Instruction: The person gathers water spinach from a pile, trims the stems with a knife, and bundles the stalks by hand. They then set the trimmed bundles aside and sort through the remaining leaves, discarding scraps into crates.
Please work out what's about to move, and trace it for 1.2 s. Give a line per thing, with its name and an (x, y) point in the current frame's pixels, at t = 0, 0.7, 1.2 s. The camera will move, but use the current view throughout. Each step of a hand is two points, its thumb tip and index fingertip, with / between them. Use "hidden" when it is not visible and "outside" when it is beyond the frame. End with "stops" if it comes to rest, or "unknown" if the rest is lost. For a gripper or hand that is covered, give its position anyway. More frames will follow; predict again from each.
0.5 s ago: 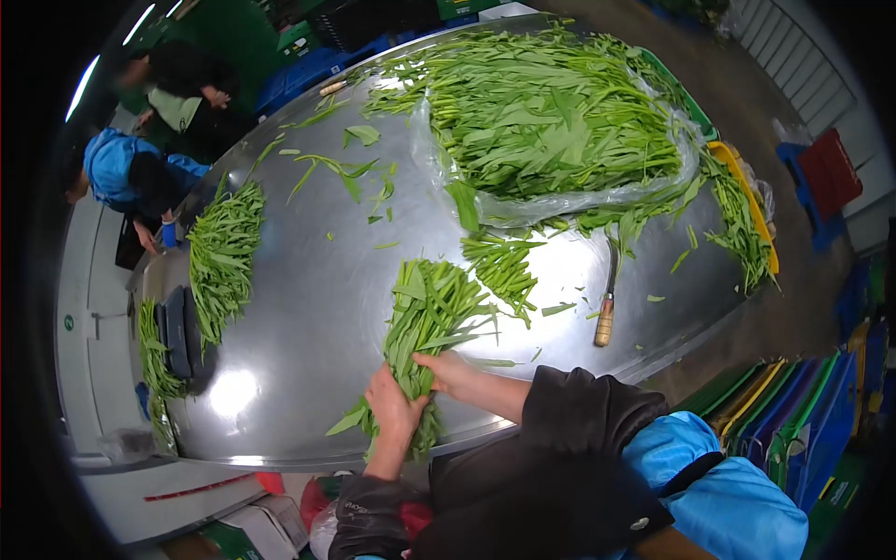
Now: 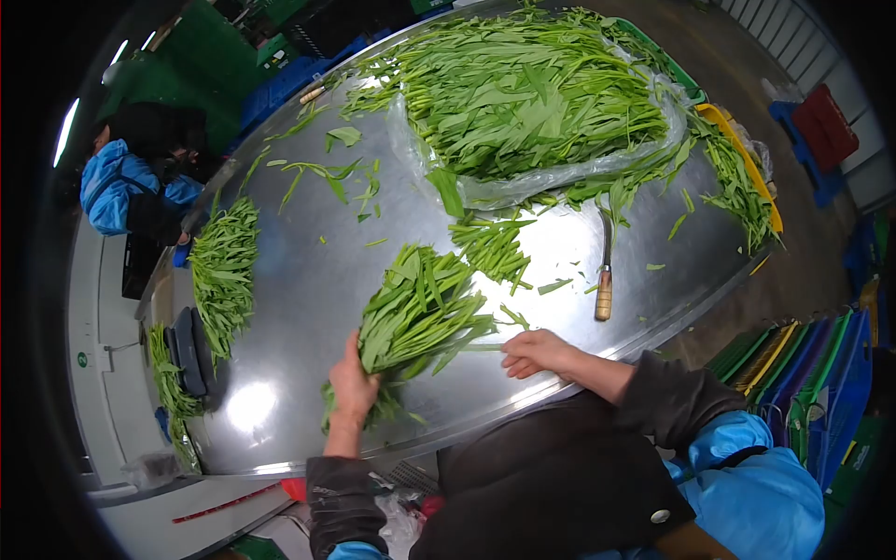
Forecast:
bunch of water spinach: (403, 325) (422, 330) (428, 335)
single water spinach leaf: (483, 347) (600, 179) hidden
left hand: (375, 371)/(354, 331) (365, 367)/(392, 325) (381, 387)/(388, 334)
right hand: (506, 347)/(502, 354) (539, 306)/(533, 295) (488, 332)/(478, 313)

